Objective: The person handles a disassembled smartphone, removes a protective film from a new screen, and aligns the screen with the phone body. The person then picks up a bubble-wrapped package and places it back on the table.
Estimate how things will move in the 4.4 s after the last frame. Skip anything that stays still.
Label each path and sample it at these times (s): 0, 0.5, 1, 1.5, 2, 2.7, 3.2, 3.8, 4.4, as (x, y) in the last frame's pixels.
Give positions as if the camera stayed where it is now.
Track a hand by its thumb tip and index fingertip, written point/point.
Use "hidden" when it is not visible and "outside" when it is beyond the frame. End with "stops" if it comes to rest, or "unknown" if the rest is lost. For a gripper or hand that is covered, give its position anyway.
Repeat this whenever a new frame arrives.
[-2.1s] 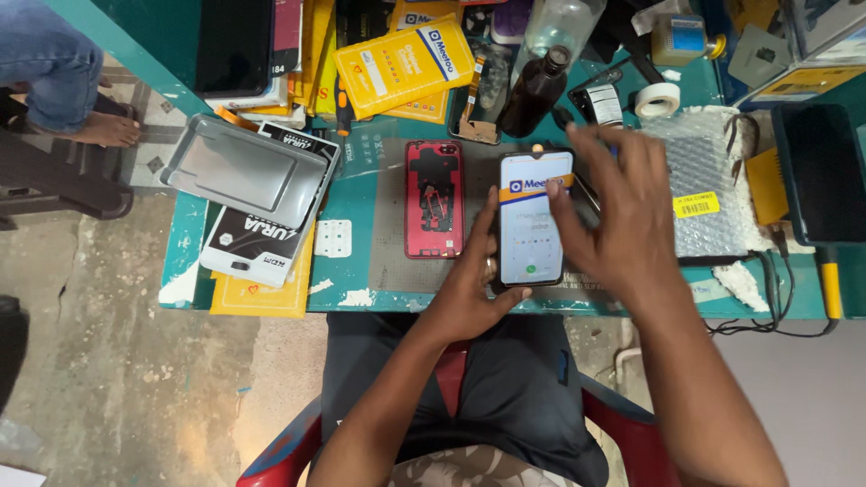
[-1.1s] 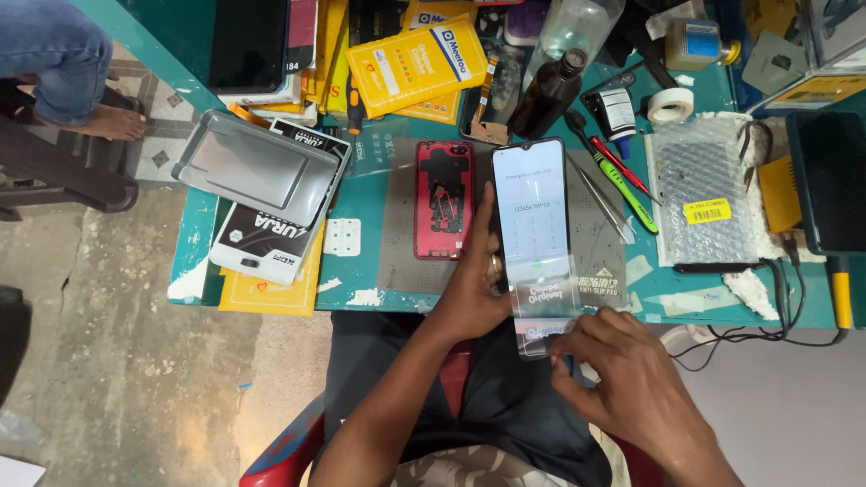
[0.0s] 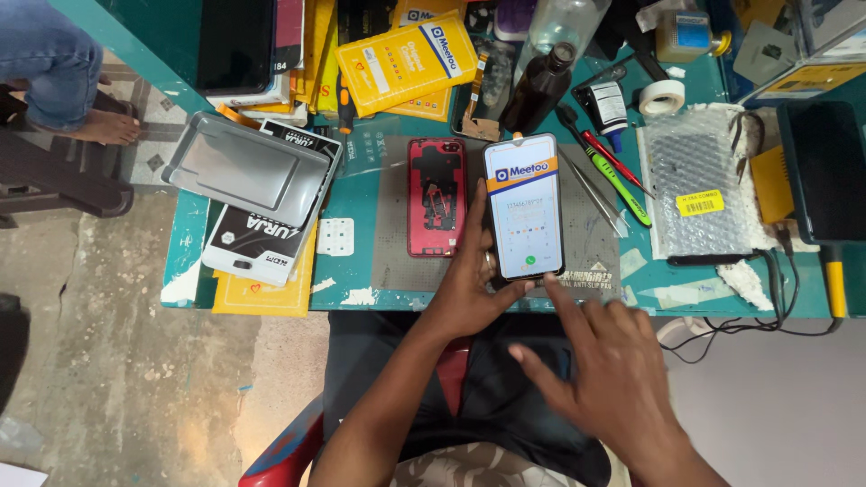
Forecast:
right hand: (519, 350)/(552, 280) (500, 309)/(535, 240) (508, 243)/(537, 179) (554, 208)/(591, 141) (538, 242)/(567, 198) (542, 224)/(562, 184) (545, 230)/(560, 181) (543, 240)/(566, 176) (548, 249)/(564, 180)

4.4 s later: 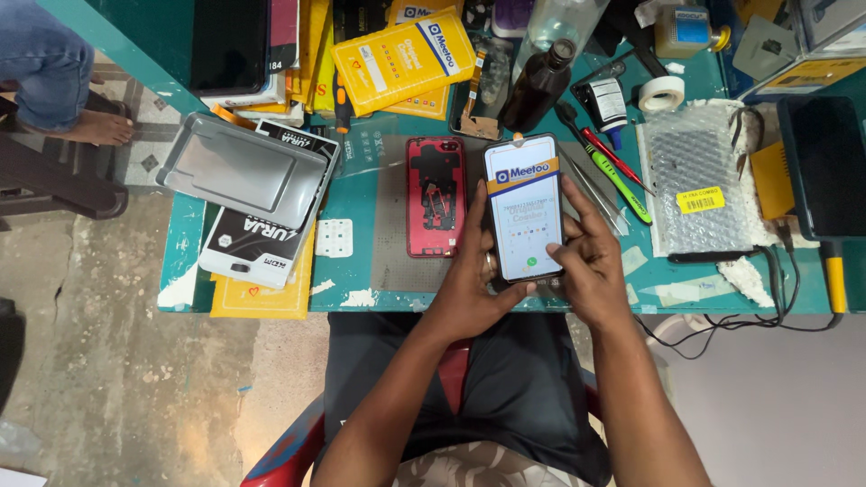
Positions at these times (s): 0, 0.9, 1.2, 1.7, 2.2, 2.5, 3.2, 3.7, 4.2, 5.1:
left hand: (533, 286)/(477, 184) (532, 291)/(485, 189) (532, 291)/(483, 187) (533, 288)/(482, 185) (536, 291)/(487, 186) (537, 291)/(488, 186) (531, 282)/(487, 186) (530, 284)/(489, 187) stops
right hand: (549, 249)/(565, 179) (560, 208)/(567, 183) (558, 214)/(568, 180) (535, 276)/(572, 193) (535, 277)/(574, 198) (536, 277)/(575, 198) (526, 280)/(574, 194) (524, 278)/(575, 196) (529, 278)/(576, 198) (552, 229)/(557, 175)

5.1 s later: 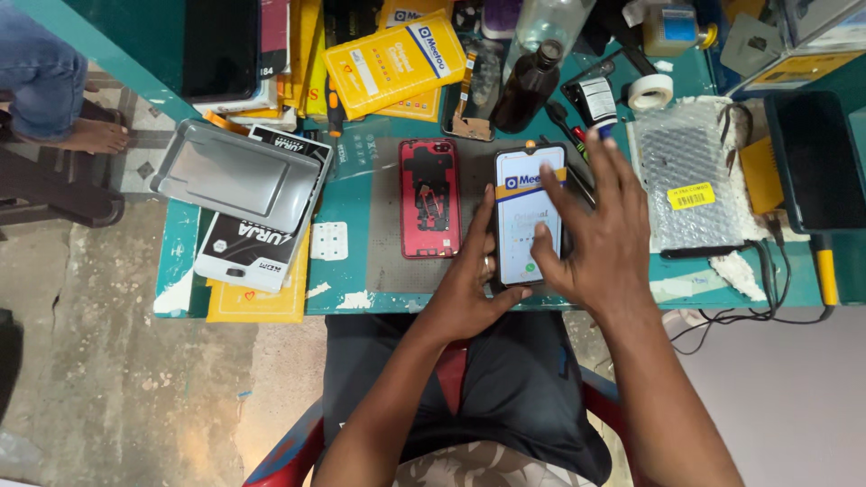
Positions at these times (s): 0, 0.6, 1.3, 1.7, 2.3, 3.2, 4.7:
right hand: (543, 227)/(546, 173) (554, 226)/(562, 210) (536, 280)/(521, 257) (539, 279)/(528, 255) (540, 270)/(530, 246) (553, 252)/(545, 227) (558, 209)/(564, 193)

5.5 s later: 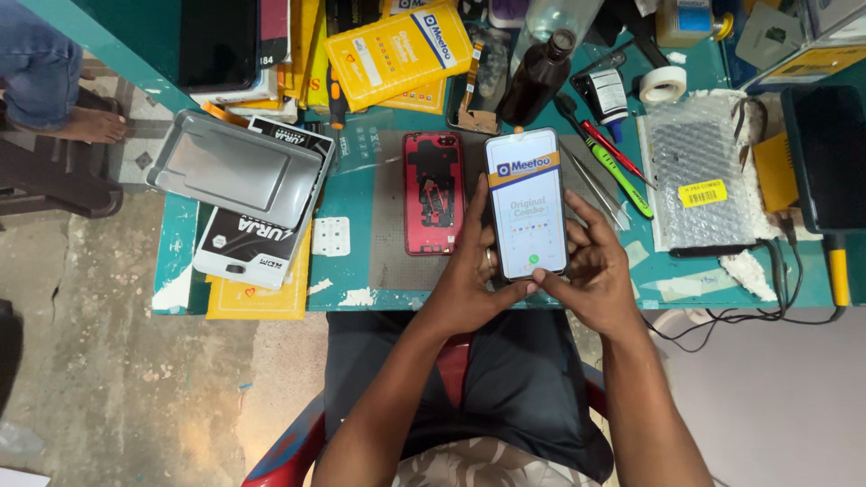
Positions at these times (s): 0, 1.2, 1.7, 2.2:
left hand: (534, 287)/(479, 178) (532, 288)/(474, 178) (511, 274)/(470, 178) (503, 274)/(476, 178)

